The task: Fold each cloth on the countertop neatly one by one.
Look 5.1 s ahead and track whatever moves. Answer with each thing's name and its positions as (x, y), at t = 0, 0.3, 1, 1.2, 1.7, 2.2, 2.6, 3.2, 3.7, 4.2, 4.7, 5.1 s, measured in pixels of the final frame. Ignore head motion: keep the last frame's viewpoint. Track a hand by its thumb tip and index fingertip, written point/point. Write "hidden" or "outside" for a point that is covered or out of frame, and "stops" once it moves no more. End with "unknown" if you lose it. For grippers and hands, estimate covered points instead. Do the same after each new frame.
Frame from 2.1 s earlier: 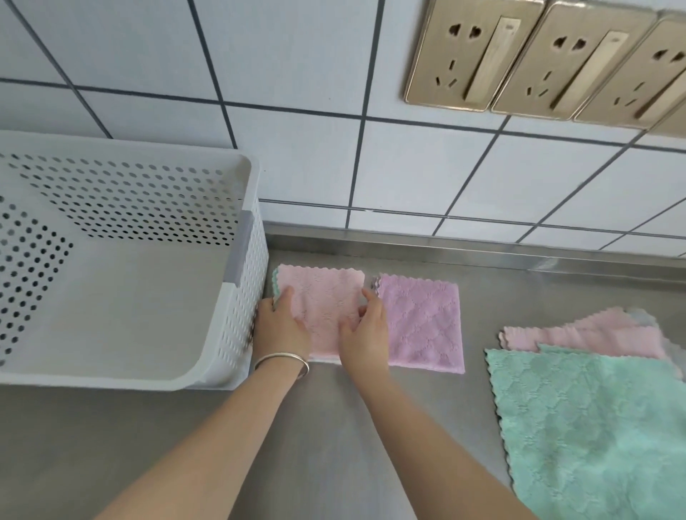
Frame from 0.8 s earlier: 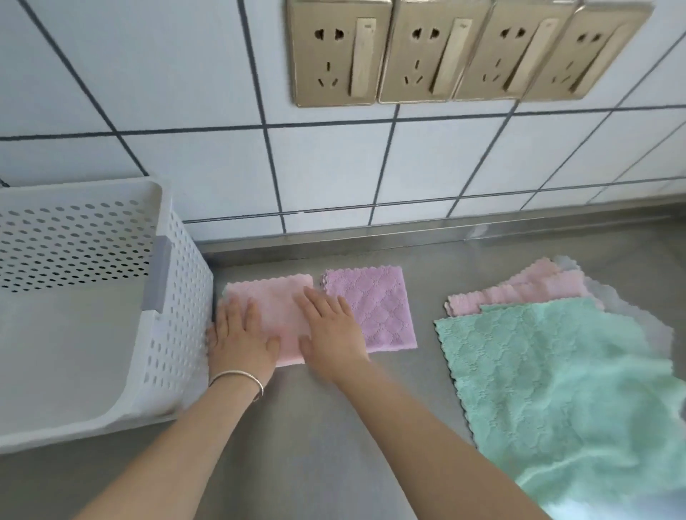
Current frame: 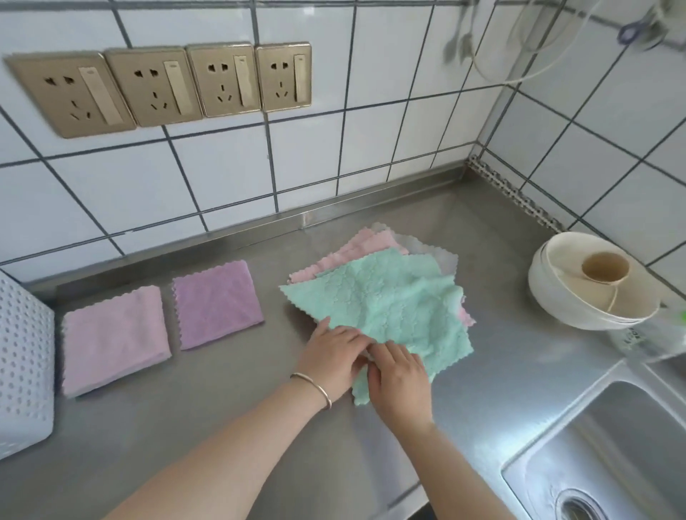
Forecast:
pink and green two-sided cloth: (388, 311) (377, 286) (156, 321) (117, 405) outside (203, 473) (206, 469) (198, 471) (197, 468) (140, 499) stops
left hand: (364, 361)/(369, 349) (336, 292)/(338, 296) outside outside outside (77, 487)/(96, 477) (77, 487)/(81, 473) (69, 482)/(38, 471) (212, 508)/(196, 461) (189, 438)/(198, 450) (78, 504)/(92, 478) (82, 511)/(75, 507)
right hand: (380, 364)/(370, 366) (404, 284)/(393, 285) (249, 262)/(254, 282) (243, 383)/(224, 401) (288, 500)/(296, 512) (253, 395)/(260, 403) (248, 386)/(252, 391) (267, 388)/(284, 363) (277, 447)/(299, 432) (203, 496)/(206, 485) outside/(143, 494) outside/(154, 500)

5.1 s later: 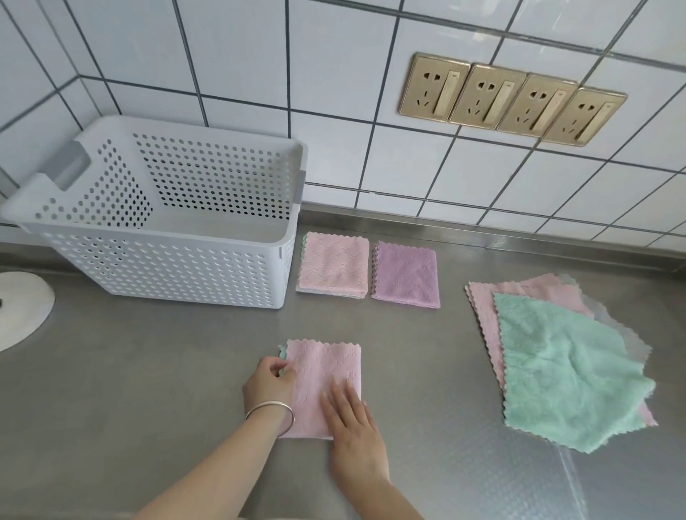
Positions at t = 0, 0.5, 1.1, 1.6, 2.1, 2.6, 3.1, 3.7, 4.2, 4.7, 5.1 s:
pink and green two-sided cloth: (320, 388) (316, 387) (317, 385) (318, 391) (406, 268) (405, 269) (408, 274) stops
pink and green two-sided cloth: (568, 368) (568, 368) (568, 368) (568, 368) (568, 368) (568, 368) (568, 368) (566, 366) (596, 342) (587, 310) (438, 247)
left hand: (289, 370)/(287, 365) (275, 356)/(276, 363) (303, 384)/(289, 369) (289, 392)/(277, 395) (378, 265)/(380, 246) (383, 270)/(384, 256) (422, 311)/(427, 298) (512, 366)/(516, 365) (552, 339)/(566, 344) (546, 248)/(543, 251) (356, 181)/(383, 174)
right hand: (342, 436)/(327, 394) (332, 445)/(319, 399) (321, 406)/(329, 359) (353, 406)/(368, 373) (435, 282)/(444, 268) (434, 285)/(435, 279) (486, 390)/(505, 394) (520, 380)/(520, 384) (657, 392)/(643, 396) outside (583, 235)/(567, 228)

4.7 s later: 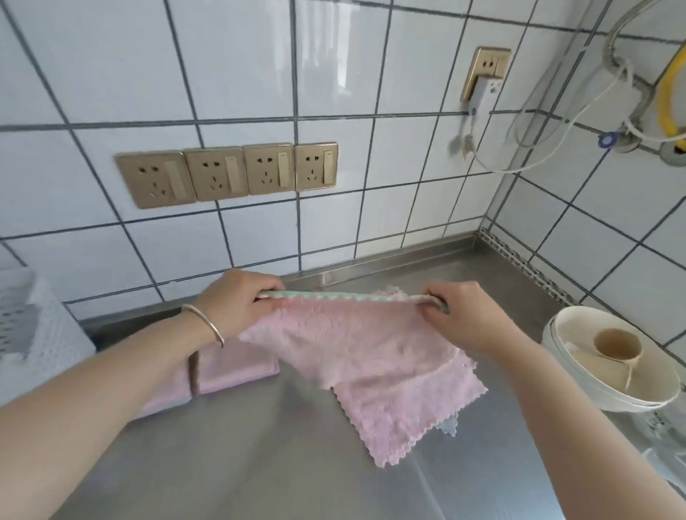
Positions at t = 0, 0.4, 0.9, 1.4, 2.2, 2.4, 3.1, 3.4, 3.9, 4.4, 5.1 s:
pink and green two-sided cloth: (348, 336) (152, 354) outside outside outside outside outside outside outside outside outside
left hand: (281, 300)/(284, 302) outside/(9, 317) outside outside outside outside outside outside/(185, 508) outside outside outside
right hand: (422, 302)/(441, 314) (280, 287)/(270, 284) outside outside (252, 455)/(251, 468) (250, 449)/(254, 460) outside outside outside outside outside

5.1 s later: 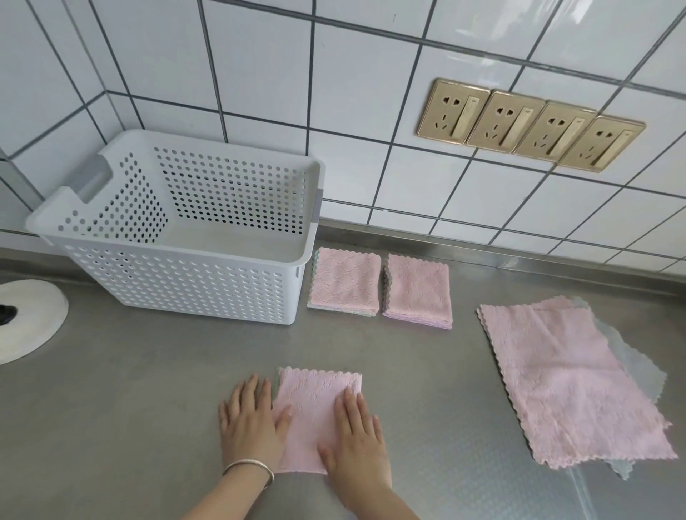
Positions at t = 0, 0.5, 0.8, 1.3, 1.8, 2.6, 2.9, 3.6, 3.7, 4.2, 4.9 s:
pink and green two-sided cloth: (314, 419) (330, 398) (356, 300) (352, 276) stops
pink and green two-sided cloth: (568, 386) (568, 386) (568, 386) (568, 386) (568, 386) (568, 386) (544, 374) (565, 364) (574, 364) (463, 323) (362, 403)
left hand: (292, 410)/(267, 416) (300, 383)/(290, 387) (325, 285)/(317, 273) (329, 270)/(317, 253) (360, 276)/(353, 255) (435, 336)/(436, 315) (496, 403)/(502, 386) (603, 354)/(583, 348) (634, 356)/(602, 335) (476, 269)/(437, 264) (289, 452)/(315, 456)
right hand: (319, 448)/(343, 388) (357, 405)/(365, 409) (383, 305)/(389, 306) (375, 277)/(381, 278) (365, 282)/(366, 267) (501, 402)/(506, 391) (515, 445)/(526, 427) (676, 407)/(654, 396) outside/(670, 368) (623, 274)/(610, 287) (449, 478)/(465, 505)

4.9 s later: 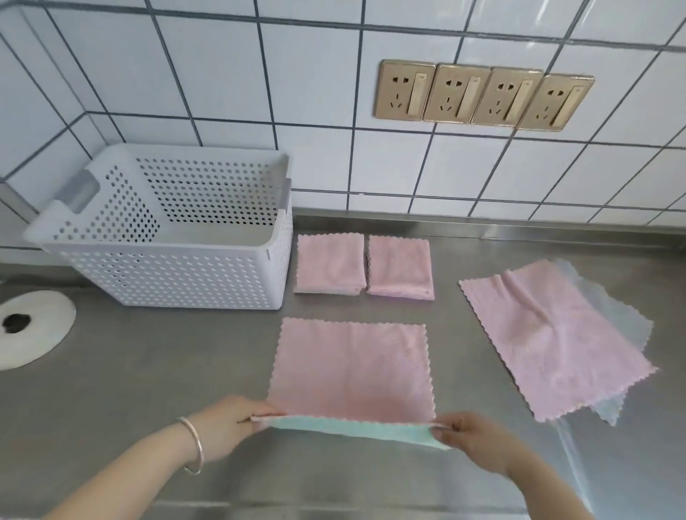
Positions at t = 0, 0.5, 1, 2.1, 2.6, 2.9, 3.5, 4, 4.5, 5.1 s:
pink and green two-sided cloth: (352, 381) (353, 411) (352, 393) (347, 388) (339, 381) (328, 366) (313, 383) (312, 382) (329, 370) (401, 251)
left hand: (274, 421)/(297, 423) (271, 410)/(279, 415) (281, 354)/(276, 355) (364, 423)/(356, 379) (390, 348)/(385, 359) (320, 340)/(317, 356) (276, 366)/(271, 355) (281, 364)/(264, 371) (301, 355)/(289, 362) (375, 257)/(376, 241)
right hand: (427, 435)/(441, 457) (418, 407)/(424, 426) (418, 353)/(414, 358) (420, 399)/(442, 403) (388, 398)/(392, 378) (332, 414)/(337, 366) (310, 432)/(323, 387) (329, 389)/(339, 375) (355, 375)/(363, 379) (423, 257)/(429, 260)

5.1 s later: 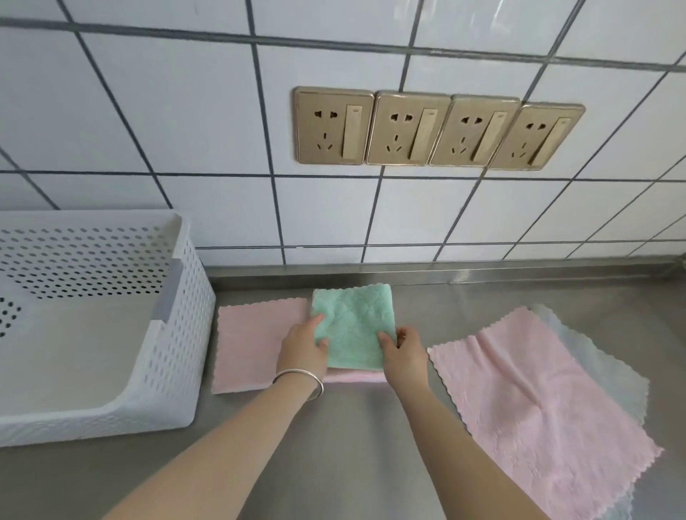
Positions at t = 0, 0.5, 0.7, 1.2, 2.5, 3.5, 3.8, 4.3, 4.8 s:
pink and green two-sided cloth: (541, 407) (541, 407) (541, 407) (531, 415) (437, 366) outside outside outside outside
left hand: (321, 336)/(323, 310) (329, 348)/(324, 322) (336, 364)/(337, 332) (451, 465)/(472, 432) (373, 292)/(378, 289) outside outside (187, 510)/(196, 485) (188, 493)/(177, 504)
right hand: (382, 332)/(389, 334) (391, 344)/(405, 334) (446, 392)/(446, 382) (499, 451)/(488, 460) (608, 345)/(587, 337) outside outside (375, 485)/(374, 490) (377, 476)/(383, 476)

